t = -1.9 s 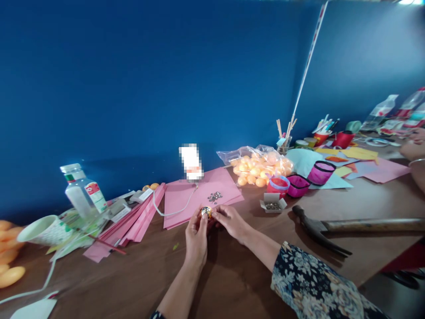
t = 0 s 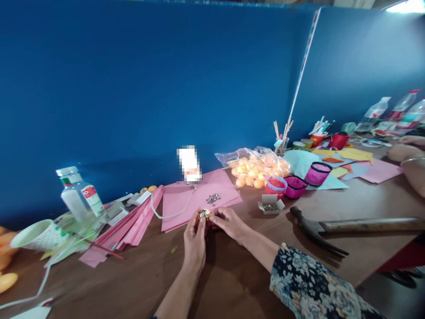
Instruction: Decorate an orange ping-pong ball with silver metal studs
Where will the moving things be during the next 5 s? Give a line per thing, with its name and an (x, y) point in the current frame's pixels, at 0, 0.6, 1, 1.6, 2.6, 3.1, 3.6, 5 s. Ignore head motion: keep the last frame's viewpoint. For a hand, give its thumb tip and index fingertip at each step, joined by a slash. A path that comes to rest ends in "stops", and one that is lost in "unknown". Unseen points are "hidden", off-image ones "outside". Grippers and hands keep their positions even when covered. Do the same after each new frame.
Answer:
right hand: (209, 216)/(211, 220) (209, 217)/(212, 220) (209, 216)/(212, 220) (212, 212)/(214, 214) (212, 213)/(211, 213) (210, 217)/(208, 212) (213, 211)/(210, 210) (207, 224)/(202, 213)

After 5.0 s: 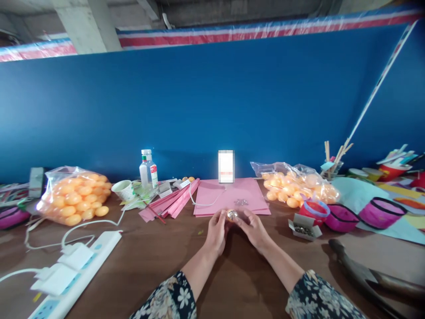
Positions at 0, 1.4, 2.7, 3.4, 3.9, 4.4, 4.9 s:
right hand: (236, 218)/(232, 208) (234, 219)/(233, 208) (236, 216)/(232, 208) (246, 207)/(242, 205) (246, 208)/(243, 209) (245, 209)/(244, 210) (242, 209)/(241, 211)

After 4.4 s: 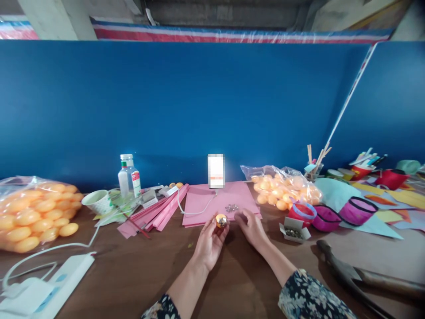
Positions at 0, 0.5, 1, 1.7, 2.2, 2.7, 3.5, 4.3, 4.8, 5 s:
right hand: (238, 216)/(236, 217) (234, 217)/(233, 219) (232, 218)/(231, 219) (231, 220)/(231, 224) stops

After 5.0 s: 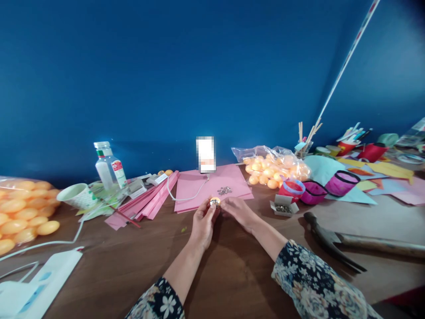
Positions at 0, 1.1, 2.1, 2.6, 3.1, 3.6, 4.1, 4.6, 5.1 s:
left hand: (215, 205)/(212, 196) (215, 205)/(213, 196) (219, 207)/(215, 196) (218, 208)/(215, 196) (216, 205)/(217, 199) (215, 205)/(217, 201) (217, 206)/(217, 202) (219, 208)/(216, 204) (215, 207)/(215, 206)
right hand: (222, 203)/(222, 208) (220, 204)/(221, 206) (222, 202)/(221, 200) (224, 200)/(221, 199) (225, 199)/(222, 198) (224, 200)/(220, 198) (223, 202)/(217, 201) (225, 199)/(222, 199) (224, 202)/(220, 198)

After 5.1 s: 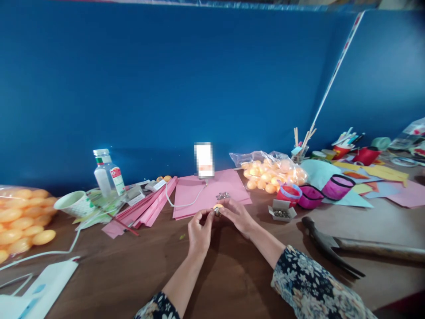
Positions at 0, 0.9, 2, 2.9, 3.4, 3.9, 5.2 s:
orange ping-pong ball with silver studs: (218, 209) (220, 210) (214, 212) (212, 215) (214, 213) (205, 210) (206, 207)
claw hammer with wooden handle: (350, 246) (350, 246) (350, 246) (350, 246) (346, 254) (245, 232) (239, 229)
left hand: (214, 213)/(214, 212) (213, 214)/(215, 213) (209, 211)/(211, 204) (208, 211)/(218, 218) (209, 212)/(212, 203) (199, 209)/(206, 208) (200, 207)/(203, 200)
right hand: (222, 208)/(218, 204) (223, 206)/(218, 208) (219, 212)/(211, 208) (298, 244)/(285, 230) (378, 275)/(353, 259) (246, 242)/(235, 239) (237, 225)/(228, 219)

